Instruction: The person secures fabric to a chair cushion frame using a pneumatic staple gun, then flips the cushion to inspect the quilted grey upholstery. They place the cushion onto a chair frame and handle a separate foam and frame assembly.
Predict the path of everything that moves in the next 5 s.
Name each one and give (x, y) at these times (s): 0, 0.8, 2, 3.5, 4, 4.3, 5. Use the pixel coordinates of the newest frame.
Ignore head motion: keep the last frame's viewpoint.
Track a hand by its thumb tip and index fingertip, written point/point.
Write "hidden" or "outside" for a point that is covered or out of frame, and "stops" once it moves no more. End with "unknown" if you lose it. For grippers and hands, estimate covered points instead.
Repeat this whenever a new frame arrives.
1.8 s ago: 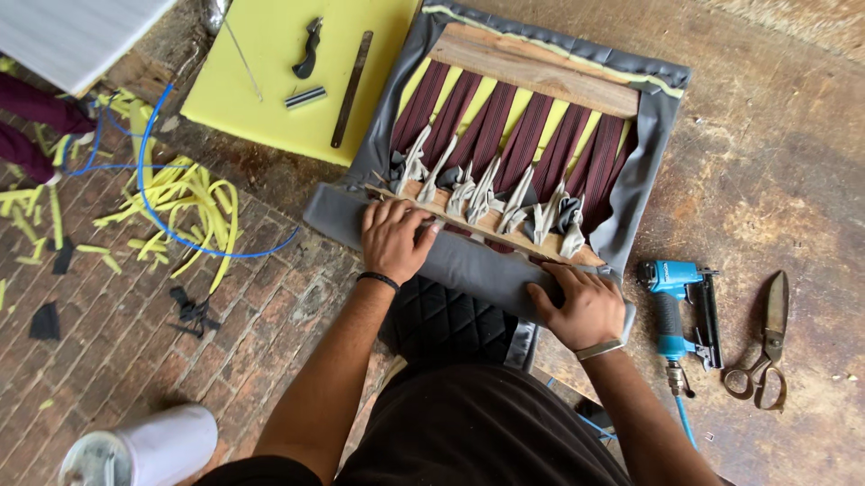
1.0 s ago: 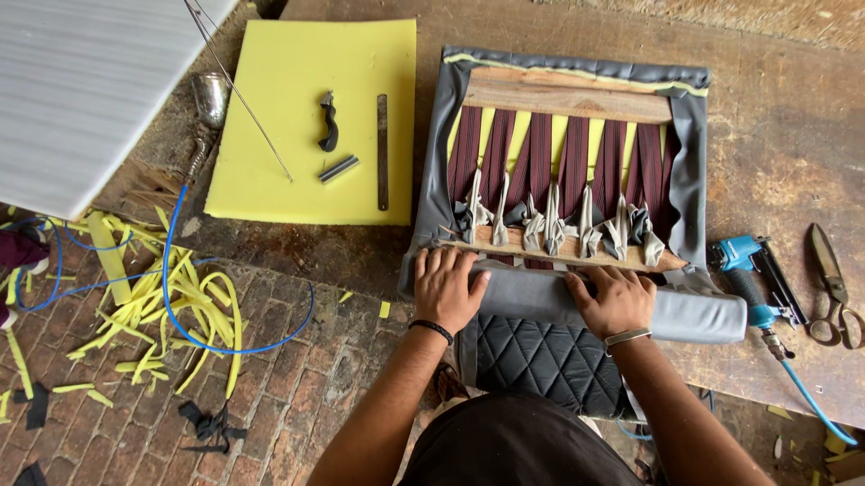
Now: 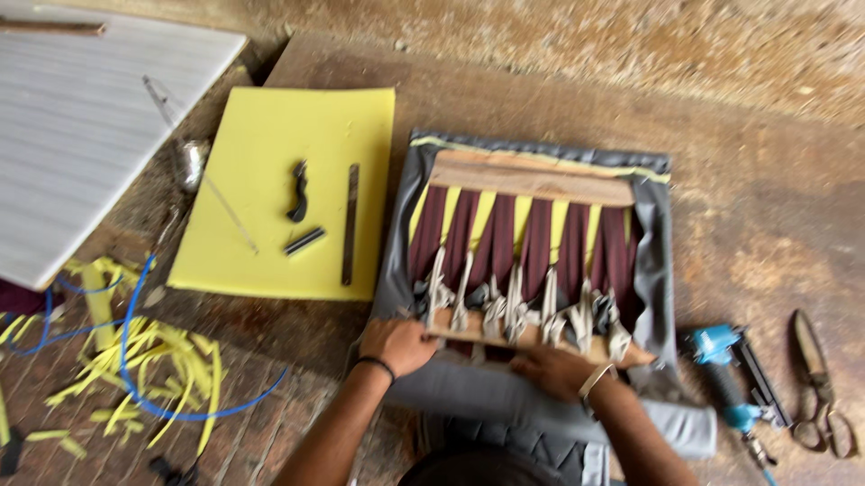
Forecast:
grey upholstered seat cushion: (530, 277) (524, 267) (517, 270) (512, 268) (524, 264) (524, 255) (533, 265)
blue pneumatic staple gun: (730, 371) (730, 371) (724, 341) (667, 170) (624, 160) (622, 175) (567, 171)
left hand: (436, 342)/(420, 345) (421, 295)/(413, 284) (631, 203)/(624, 219) (637, 223)/(631, 229) (576, 240)/(573, 208) (548, 263)/(555, 233) (436, 198)/(417, 193)
right hand: (518, 367)/(521, 360) (606, 219)/(615, 205) (708, 351)/(740, 340) (652, 181)/(660, 188) (611, 173)/(617, 178) (608, 181)/(614, 190) (545, 190)/(556, 190)

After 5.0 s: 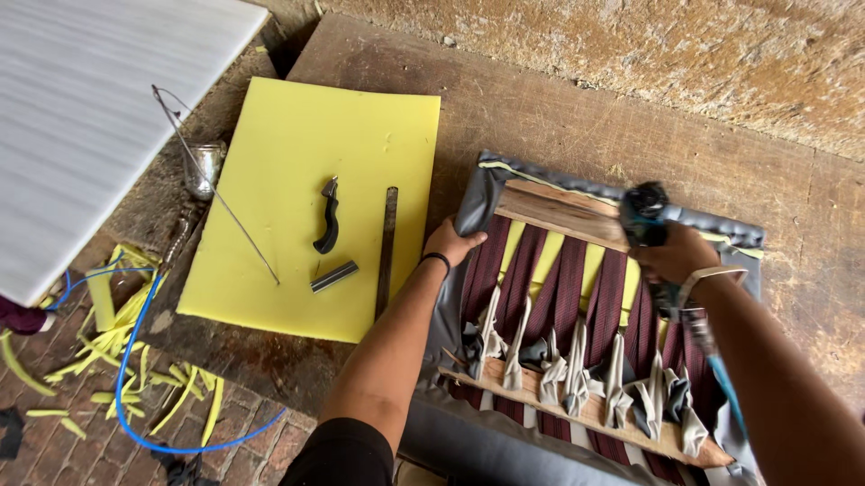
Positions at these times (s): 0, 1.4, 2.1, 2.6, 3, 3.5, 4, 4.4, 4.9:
grey upholstered seat cushion: (588, 324) (602, 332) (605, 339) (601, 335) (603, 333) (599, 337) (595, 327) (599, 324) (597, 337)
blue pneumatic staple gun: (653, 236) (535, 221) (497, 246) (514, 291) (483, 311) (530, 320) (556, 365) (555, 363) (559, 357)
left hand: (483, 234)/(459, 221) (470, 264)/(451, 225) (469, 268)/(450, 224) (447, 298)/(435, 265) (444, 303)/(433, 267) (436, 315)/(428, 287) (403, 353)/(404, 337) (394, 379)/(397, 355) (444, 370)/(448, 341)
right hand: (623, 254)/(635, 254) (522, 226)/(527, 232) (497, 235)/(488, 241) (507, 277)/(498, 282) (480, 293)/(468, 301) (533, 304)/(512, 301) (558, 350)/(536, 348) (555, 347)/(531, 347) (564, 342)/(561, 346)

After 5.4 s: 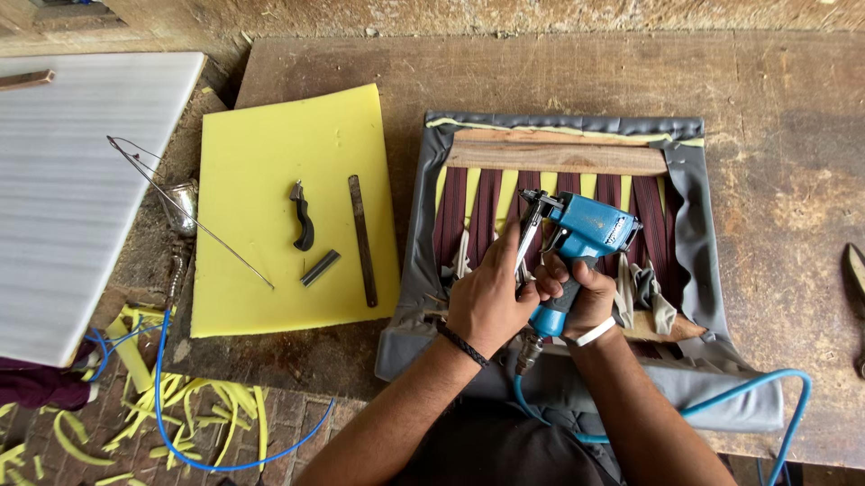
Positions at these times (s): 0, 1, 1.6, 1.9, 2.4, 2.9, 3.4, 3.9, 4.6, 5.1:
grey upholstered seat cushion: (565, 257) (565, 257) (565, 257) (565, 257) (565, 257) (542, 261) (552, 262) (561, 275) (556, 252) (562, 260)
blue pneumatic staple gun: (574, 254) (612, 283) (567, 283) (564, 278) (613, 285) outside (787, 362) (801, 391) stops
left hand: (528, 287)/(509, 217) (577, 389)/(566, 322) (526, 296)/(523, 270) (518, 274)/(535, 304) (532, 290)/(528, 287) (572, 369)/(548, 354) (540, 342)/(522, 342) (571, 390)/(534, 353) (532, 341)/(509, 319) (526, 341)/(515, 336)
right hand: (585, 267)/(561, 268) (619, 265)/(604, 296) (583, 268)/(556, 271) (573, 268)/(542, 269) (601, 270)/(596, 273) outside (773, 372)/(792, 346) (606, 423)/(607, 360) (594, 363)/(613, 321) (601, 366)/(604, 339)

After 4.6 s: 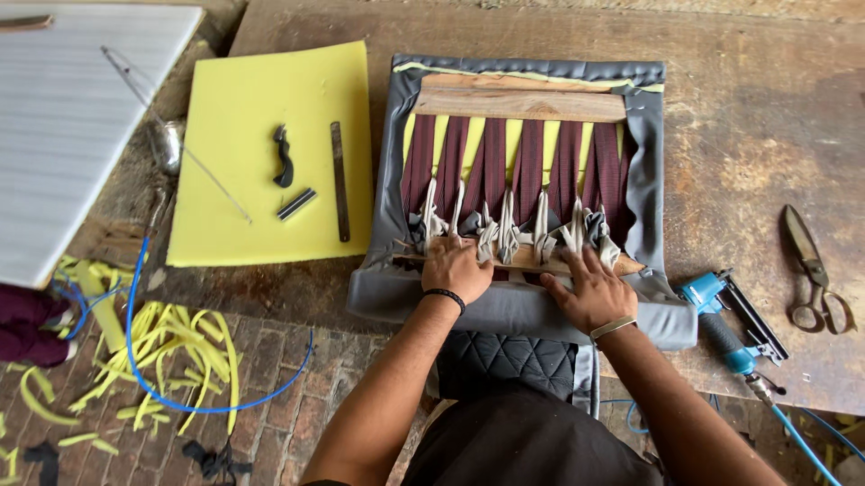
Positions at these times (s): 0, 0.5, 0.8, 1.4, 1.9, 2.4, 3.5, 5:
grey upholstered seat cushion: (520, 196) (526, 203) (524, 201) (527, 210) (524, 198) (529, 206) (501, 215) (504, 216)
left hand: (488, 261)/(469, 244) (482, 257)/(473, 257) (485, 258)/(478, 250) (464, 347)/(434, 313) (432, 357)/(384, 362) (411, 281)/(410, 262) (578, 351)/(566, 362) (595, 342)/(616, 307)
right hand: (541, 274)/(562, 243) (547, 279)/(554, 263) (543, 276)/(551, 259) (505, 335)/(509, 279) (501, 330)/(508, 274) (516, 297)/(509, 231) (551, 379)/(542, 380) (626, 185)/(635, 186)

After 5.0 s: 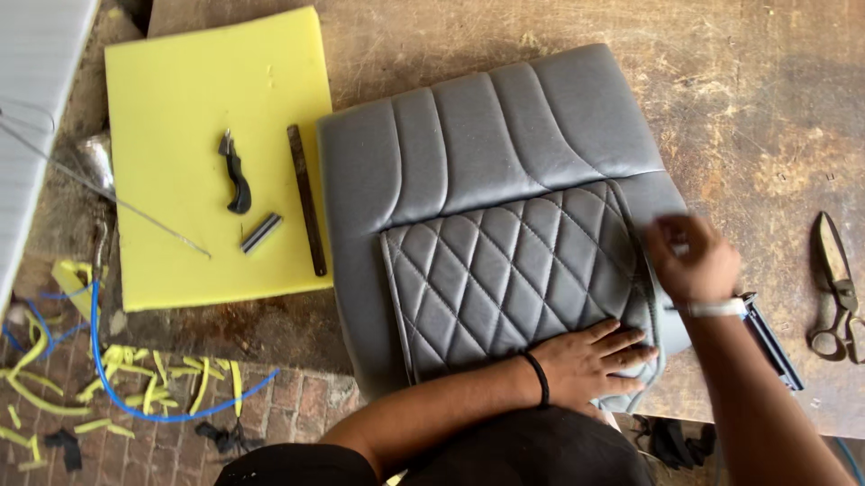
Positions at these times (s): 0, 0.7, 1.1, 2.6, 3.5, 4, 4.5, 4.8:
left hand: (607, 424)/(631, 374) (458, 254)/(441, 210) (505, 205)/(505, 169) (425, 243)/(407, 225) (535, 205)/(519, 154) (598, 167)/(601, 104) (536, 132)/(512, 83) (483, 145)/(466, 107)
right hand: (651, 223)/(661, 221) (496, 273)/(488, 232) (504, 163)/(510, 123) (502, 220)/(493, 199) (622, 178)/(651, 146) (581, 150)/(600, 109) (539, 124)/(555, 80) (539, 128)/(556, 84)

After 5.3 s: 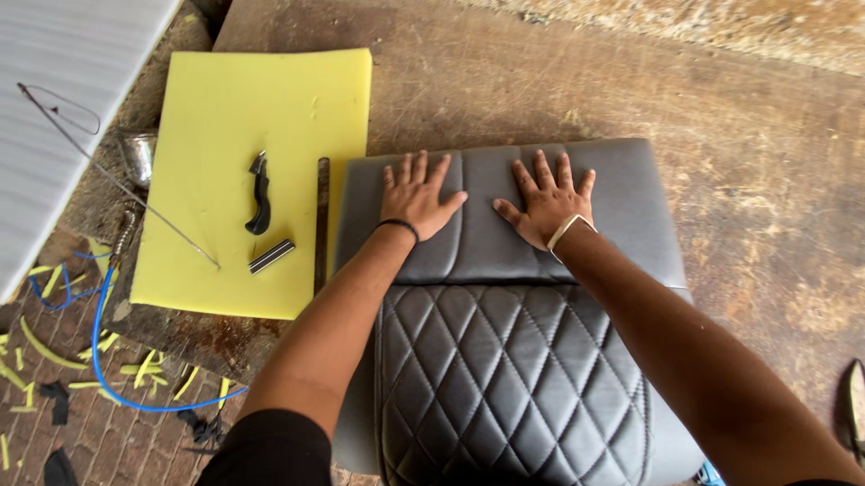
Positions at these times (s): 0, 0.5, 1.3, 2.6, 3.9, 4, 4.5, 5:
grey upholstered seat cushion: (514, 308) (514, 308) (514, 308) (520, 330) (511, 352) (514, 355) (509, 349) (504, 326)
left hand: (460, 195)/(440, 153) (476, 167)/(455, 140) (459, 291)/(443, 245) (418, 438)/(419, 442) outside (364, 474)/(367, 469) (437, 429)/(426, 386) (473, 403)/(463, 355)
right hand: (495, 201)/(519, 158) (469, 179)/(496, 140) (473, 291)/(491, 239) (468, 407)/(498, 344) (377, 444)/(379, 388) (379, 445)/(384, 389) (435, 469)/(426, 443) (583, 342)/(628, 288)

